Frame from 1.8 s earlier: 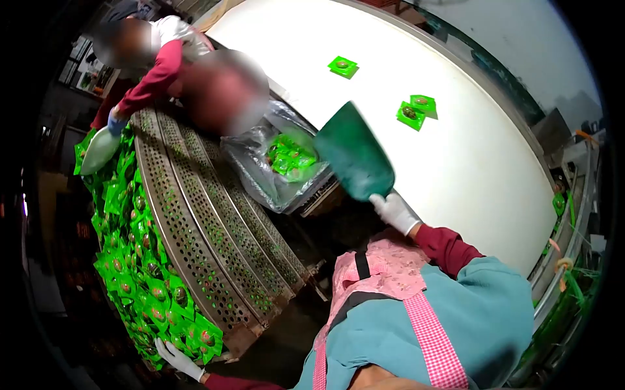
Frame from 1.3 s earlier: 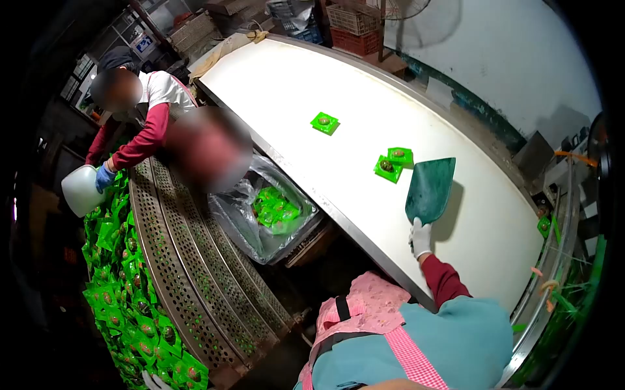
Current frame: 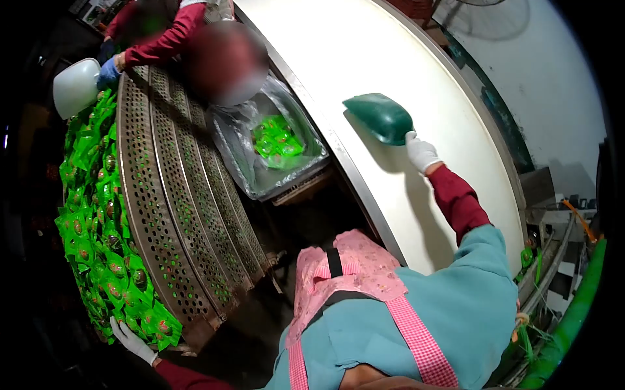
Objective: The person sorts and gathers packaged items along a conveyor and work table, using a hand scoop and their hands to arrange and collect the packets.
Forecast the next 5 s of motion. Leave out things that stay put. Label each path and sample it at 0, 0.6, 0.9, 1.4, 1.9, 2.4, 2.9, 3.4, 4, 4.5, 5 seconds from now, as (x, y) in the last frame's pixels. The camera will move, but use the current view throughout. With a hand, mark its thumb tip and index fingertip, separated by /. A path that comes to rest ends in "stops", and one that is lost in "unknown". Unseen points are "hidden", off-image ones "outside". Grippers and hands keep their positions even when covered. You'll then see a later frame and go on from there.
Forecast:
dark green plastic scoop: (382, 118) (393, 127) (354, 102) (144, 164) (87, 190) (247, 169) (271, 188) (297, 185) (278, 194) (290, 192) (279, 201)
bunch of three green packets: hidden (377, 118) (346, 96) (118, 196) (108, 300) hidden hidden hidden hidden hidden hidden
left hand: (120, 323)/(112, 317) (119, 323)/(111, 317) (121, 321)/(112, 315) (119, 322)/(113, 318) (126, 322)/(106, 315) (133, 309)/(120, 295) (145, 307)/(132, 293) (109, 286)/(98, 263) (142, 315)/(127, 306) (107, 324)/(102, 320) (115, 341)/(107, 331)
right hand: (411, 146)/(415, 135) (419, 146)/(423, 157) (380, 128)/(379, 136) (195, 150)/(213, 152) (137, 197)/(131, 179) (313, 210)/(308, 207) (331, 227)/(328, 222) (355, 226)/(353, 224) (337, 227)/(341, 231) (347, 230)/(349, 232) (333, 236)/(335, 236)

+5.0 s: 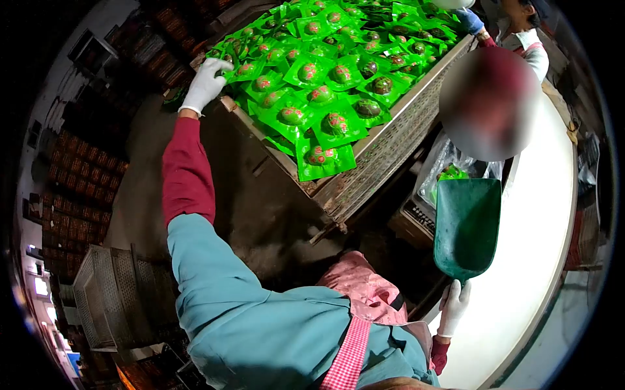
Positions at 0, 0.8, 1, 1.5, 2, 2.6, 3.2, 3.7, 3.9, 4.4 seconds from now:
dark green plastic scoop: (468, 227) (447, 204) (447, 204) (439, 193) (441, 190) (443, 191) (533, 265) (456, 358) outside (412, 388)
green snack packet: (244, 70) (232, 76) (228, 76) (224, 76) (236, 73) hidden hidden hidden hidden hidden
left hand: (221, 78)/(229, 67) (223, 65)/(230, 62) (205, 69)/(215, 59) (228, 79)/(225, 65) (234, 52)/(229, 49) (247, 64)/(255, 55) (348, 2)/outside (516, 234)/(525, 243) (495, 264)/(500, 267) (425, 328)/(438, 336)
right hand: (457, 280)/(455, 281) (442, 264)/(443, 264) (442, 264)/(443, 265) (439, 252)/(440, 254) (440, 247)/(441, 250) (439, 245)/(440, 243) (494, 274)/(486, 272) (435, 353)/(433, 354) outside (393, 368)/(390, 373)

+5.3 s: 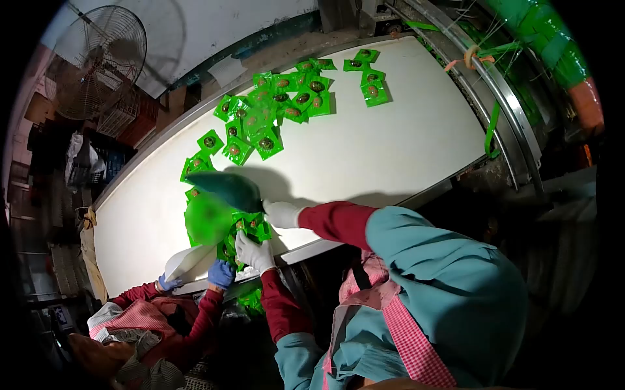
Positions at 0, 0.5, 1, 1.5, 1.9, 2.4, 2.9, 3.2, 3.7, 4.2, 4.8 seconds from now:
dark green plastic scoop: (230, 190) (396, 57) (320, 110) (311, 59) (243, 96) (275, 194) (328, 117) (293, 191) (385, 158) (281, 214) (275, 213)
large bunch of green packets: (254, 161) (266, 117) (275, 114) (269, 131) (259, 146) (285, 200) (297, 198) (280, 221) (275, 214) (266, 208) (256, 210)
left hand: (264, 235)/(240, 230) (284, 234)/(277, 223) (294, 234)/(292, 223) (292, 235)/(289, 226) (292, 237)/(289, 228) (292, 238)/(288, 232) (295, 240)/(295, 238) (293, 241)/(294, 240) (243, 220)/(225, 222) (230, 210)/(217, 212) (235, 218)/(216, 220)
right hand: (268, 215)/(270, 208) (403, 82)/(417, 79) (346, 127)/(354, 117) (333, 72)/(345, 74) (270, 105)/(287, 103) (316, 181)/(315, 171) (366, 149)/(364, 138) (345, 194)/(338, 178) (427, 157)/(434, 161) (300, 206)/(312, 206) (293, 211)/(300, 212)

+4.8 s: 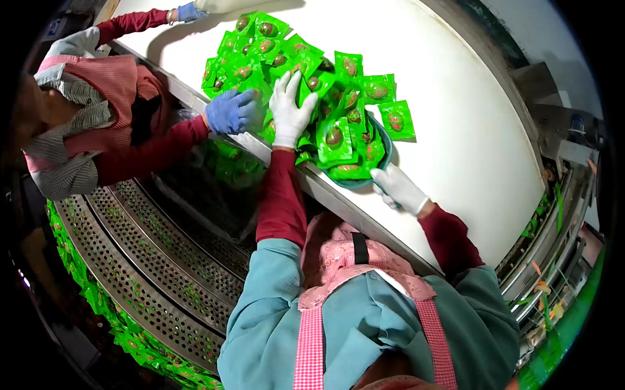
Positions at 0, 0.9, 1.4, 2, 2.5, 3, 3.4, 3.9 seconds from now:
dark green plastic scoop: (357, 148) (394, 184) (410, 196) (151, 362) (118, 359) (121, 353) (91, 313) (113, 302)
large bunch of green packets: (344, 119) (388, 158) (400, 177) (127, 350) (130, 348) (152, 335) (141, 339) (135, 336)
left hand: (315, 97)/(297, 75) (413, 147)/(405, 116) (421, 175)/(408, 143) (95, 353)/(75, 318) (128, 340)/(114, 337) (140, 335)/(118, 328) (144, 335)/(122, 323) (143, 332)/(125, 320)
right hand: (374, 172)/(374, 179) (395, 211)/(398, 222) (410, 216)/(416, 234) (180, 370)/(202, 374) (132, 356)/(130, 349) (133, 340)/(115, 338) (122, 318)/(111, 306) (175, 318)/(159, 307)

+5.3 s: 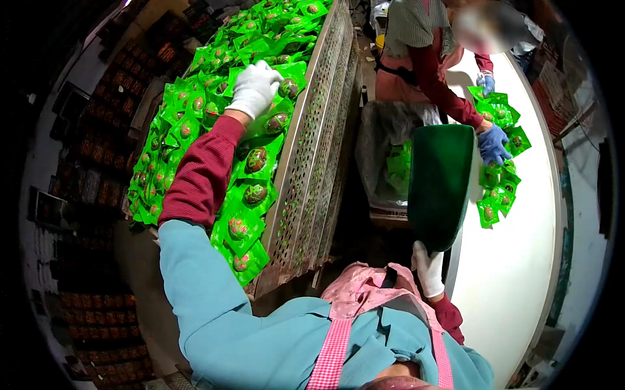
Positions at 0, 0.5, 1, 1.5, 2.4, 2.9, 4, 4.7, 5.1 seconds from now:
dark green plastic scoop: (441, 185) (421, 180) (422, 184) (418, 188) (434, 191) (406, 176) (523, 221) (497, 192) (508, 250)
small bunch of green packets: (498, 193) (498, 193) (498, 193) (498, 193) (498, 193) (498, 193) (498, 193) (481, 189) (480, 198)
green snack packet: (287, 86) (280, 120) (264, 100) hidden hidden hidden hidden hidden hidden
left hand: (274, 83)/(277, 82) (305, 84)/(306, 72) (253, 89)/(250, 94) (275, 142)/(279, 125) (221, 145)/(223, 127) (237, 171)/(233, 141) (452, 175)/(458, 166) (480, 143)/(479, 134) (489, 174)/(491, 163)
right hand: (416, 245)/(416, 237) (405, 242)/(405, 244) (409, 245)/(409, 250) (404, 254)/(403, 238) (412, 251)/(411, 256) (395, 242)/(394, 235) (507, 250)/(518, 252) (500, 229)/(505, 225) (519, 278)/(516, 288)

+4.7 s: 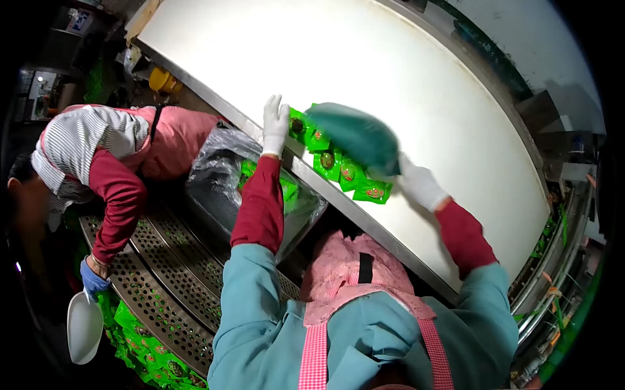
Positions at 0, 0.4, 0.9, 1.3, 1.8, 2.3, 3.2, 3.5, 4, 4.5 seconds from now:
dark green plastic scoop: (357, 136) (429, 194) (371, 175) (382, 202) (258, 326) outside (166, 379) (153, 373) (199, 388) outside
small bunch of green packets: (337, 156) (348, 152) (365, 164) (376, 196) (247, 326) outside outside outside outside outside
left hand: (286, 106)/(278, 95) (331, 121)/(321, 103) (362, 154)/(349, 136) (338, 264)/(329, 246) outside outside outside outside outside outside
right hand: (399, 175)/(401, 156) (467, 220)/(471, 232) (390, 204)/(392, 214) (420, 227)/(422, 233) (328, 346)/(346, 319) outside outside outside/(142, 372) outside/(239, 384) outside

